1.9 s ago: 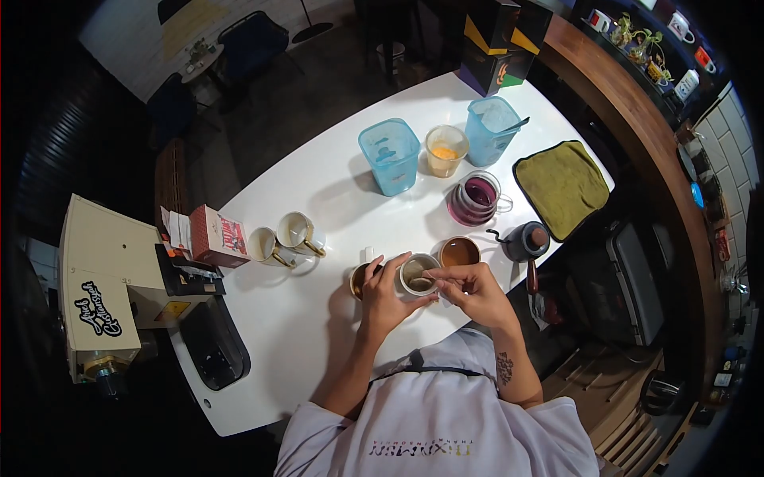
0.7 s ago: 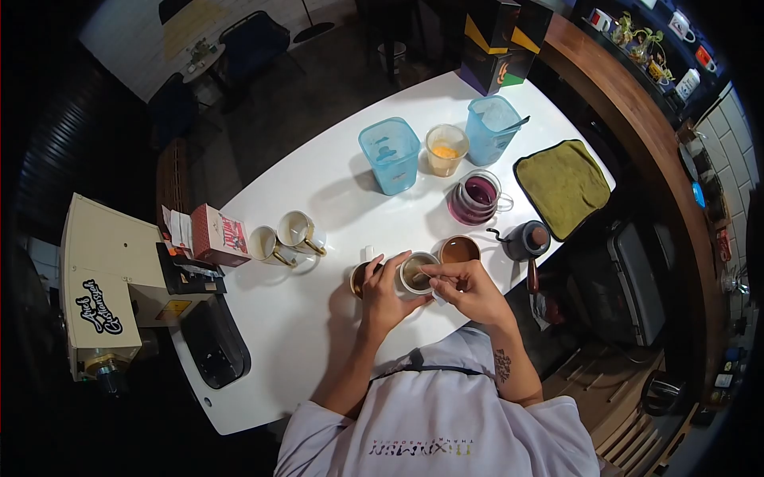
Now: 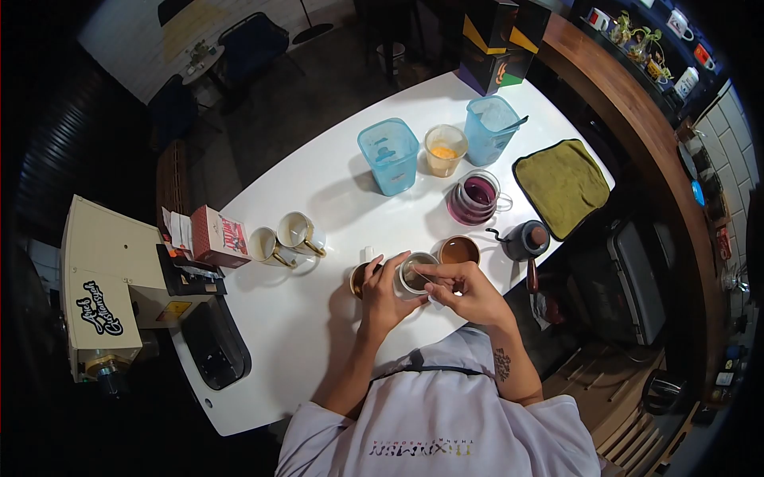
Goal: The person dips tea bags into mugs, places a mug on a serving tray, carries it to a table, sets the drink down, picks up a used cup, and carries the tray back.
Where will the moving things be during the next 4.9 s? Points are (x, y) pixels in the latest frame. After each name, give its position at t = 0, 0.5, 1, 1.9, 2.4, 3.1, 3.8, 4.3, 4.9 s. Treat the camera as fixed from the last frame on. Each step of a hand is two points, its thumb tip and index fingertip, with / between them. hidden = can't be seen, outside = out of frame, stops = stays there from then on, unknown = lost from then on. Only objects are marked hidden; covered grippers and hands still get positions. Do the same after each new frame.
right hand: (427, 291)/(414, 270) (427, 292)/(415, 274) (433, 285)/(422, 264) (431, 287)/(421, 268) (433, 288)/(422, 269) (432, 290)/(423, 271) (428, 290)/(417, 270) (426, 289)/(415, 270) (427, 254)/(423, 258)

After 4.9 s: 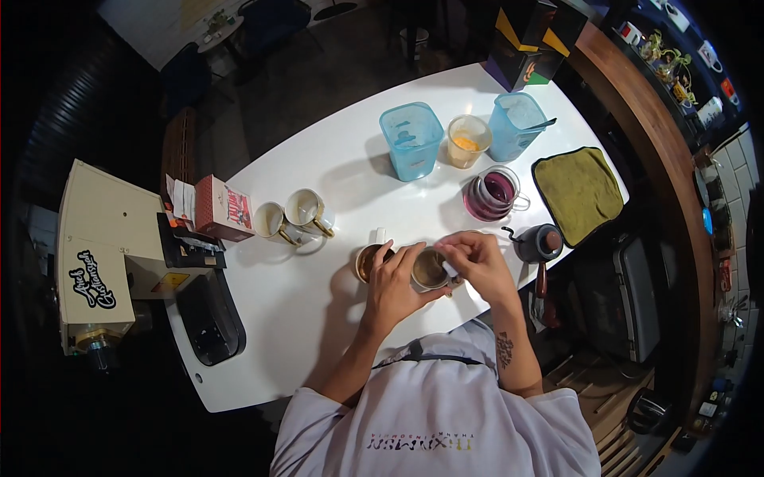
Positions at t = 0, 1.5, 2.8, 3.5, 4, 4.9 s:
right hand: (443, 248)/(438, 251) (478, 262)/(466, 263) (420, 288)/(408, 271) (444, 258)/(432, 246) (469, 298)/(463, 299) (470, 299)/(465, 302)

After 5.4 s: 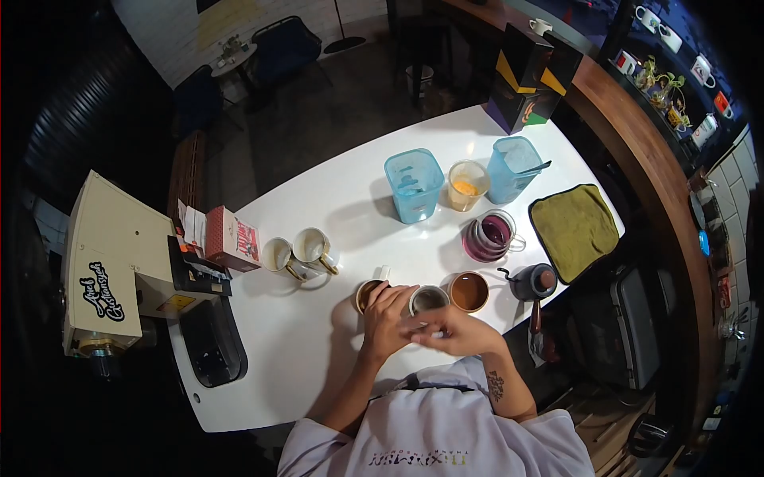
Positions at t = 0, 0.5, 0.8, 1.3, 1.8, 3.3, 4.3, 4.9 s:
right hand: (417, 333)/(408, 320) (478, 293)/(463, 291) (428, 309)/(415, 297) (472, 309)/(460, 310) (429, 357)/(417, 346) (437, 309)/(424, 294) (425, 334)/(412, 313) (475, 298)/(462, 290)

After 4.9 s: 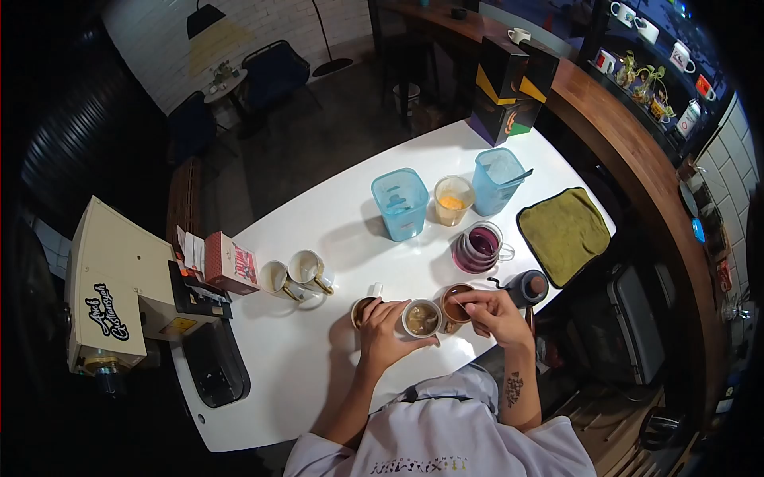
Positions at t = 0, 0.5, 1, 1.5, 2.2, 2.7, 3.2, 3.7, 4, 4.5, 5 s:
right hand: (464, 308)/(451, 301) (441, 375)/(432, 369) (445, 302)/(431, 292) (449, 369)/(442, 368) (417, 358)/(405, 347) (464, 311)/(458, 325) (426, 366)/(417, 359) (468, 303)/(455, 301) (425, 339)/(411, 321) (473, 333)/(471, 336) (425, 365)/(412, 351)

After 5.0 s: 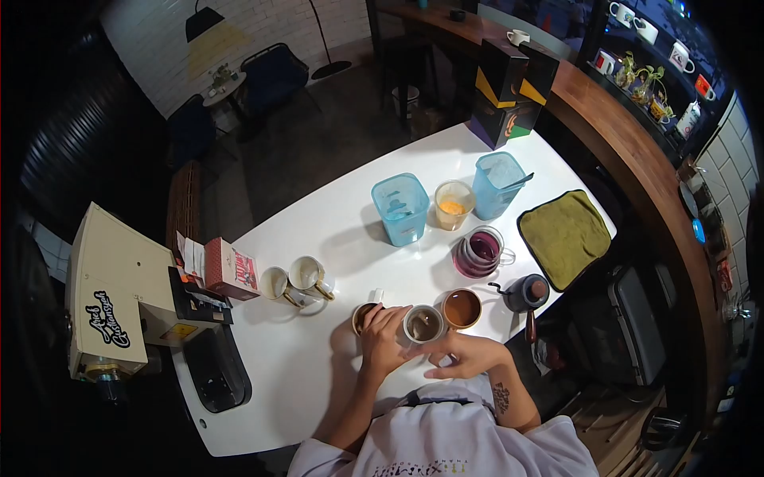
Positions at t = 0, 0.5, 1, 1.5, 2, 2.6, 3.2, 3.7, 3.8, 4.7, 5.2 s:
left hand: (432, 344)/(409, 309) (435, 346)/(412, 310) (434, 345)/(411, 309) (433, 345)/(411, 310) (435, 346)/(412, 309) (431, 342)/(409, 309) (435, 346)/(412, 309) (432, 344)/(411, 309) (434, 345)/(411, 308) (433, 345)/(411, 308) (438, 346)/(406, 294)
right hand: (427, 372)/(413, 357) (462, 312)/(456, 312) (449, 381)/(450, 377) (444, 327)/(429, 307) (463, 370)/(458, 371) (423, 366)/(407, 350) (466, 320)/(456, 316) (434, 378)/(426, 374) (454, 369)/(448, 369) (439, 349)/(423, 332) (441, 344)/(426, 325)

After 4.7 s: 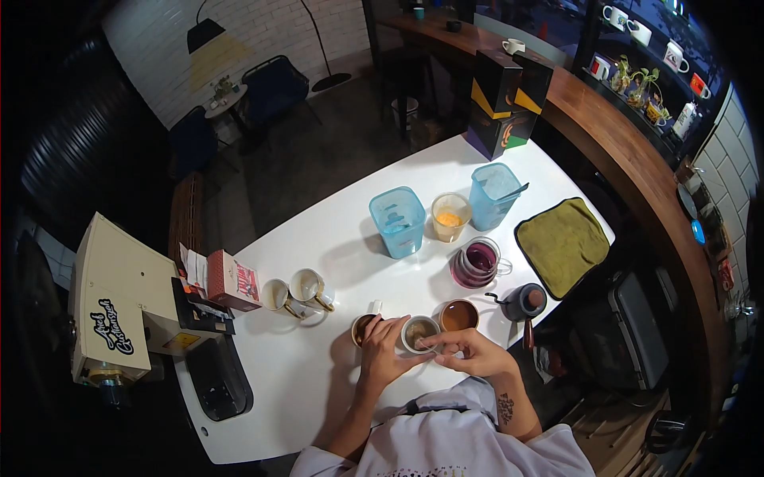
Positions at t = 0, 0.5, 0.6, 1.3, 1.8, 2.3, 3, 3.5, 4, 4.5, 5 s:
right hand: (435, 358)/(419, 342) (437, 354)/(423, 335) (439, 355)/(424, 338) (452, 351)/(438, 333) (452, 351)/(436, 331) (450, 352)/(434, 334) (448, 347)/(431, 328) (451, 358)/(433, 333) (453, 357)/(437, 326) (460, 355)/(447, 321) (477, 340)/(463, 310)

